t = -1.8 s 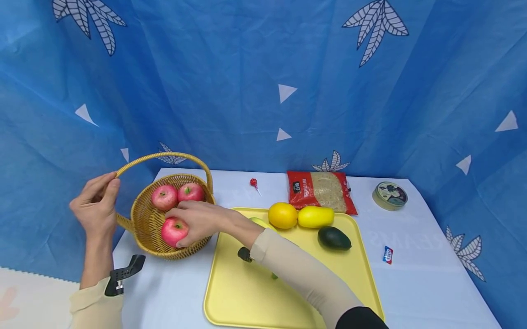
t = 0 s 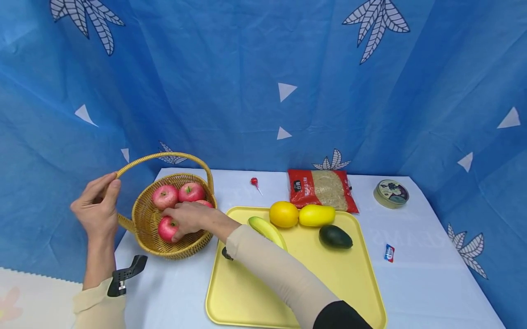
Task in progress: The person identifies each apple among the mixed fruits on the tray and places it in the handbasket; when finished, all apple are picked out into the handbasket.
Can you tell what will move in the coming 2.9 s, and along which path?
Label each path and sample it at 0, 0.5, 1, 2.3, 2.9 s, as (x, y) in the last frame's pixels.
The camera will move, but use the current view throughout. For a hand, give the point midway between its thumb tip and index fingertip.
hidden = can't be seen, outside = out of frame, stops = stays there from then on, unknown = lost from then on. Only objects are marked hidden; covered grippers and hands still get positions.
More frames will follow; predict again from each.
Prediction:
right hand: (163, 231) (163, 230) (163, 230) (186, 235) (217, 236)

